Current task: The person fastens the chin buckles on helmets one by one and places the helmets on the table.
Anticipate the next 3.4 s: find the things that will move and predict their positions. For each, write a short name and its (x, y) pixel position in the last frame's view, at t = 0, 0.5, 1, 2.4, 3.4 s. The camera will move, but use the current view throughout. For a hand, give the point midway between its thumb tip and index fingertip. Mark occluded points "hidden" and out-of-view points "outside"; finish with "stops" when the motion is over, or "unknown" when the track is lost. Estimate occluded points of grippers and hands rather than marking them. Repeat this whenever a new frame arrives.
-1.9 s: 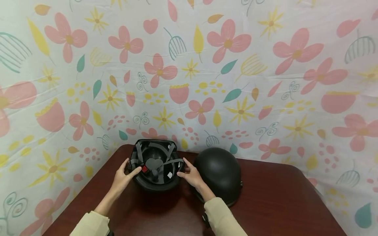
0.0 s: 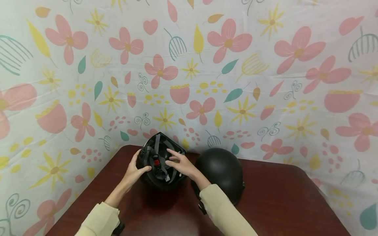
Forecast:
black helmet: (161, 161) (165, 164) (167, 166) (164, 164) (163, 165)
left hand: (151, 157) (158, 157) (164, 156) (163, 156) (150, 159)
right hand: (173, 155) (161, 147) (168, 145) (189, 151) (192, 155)

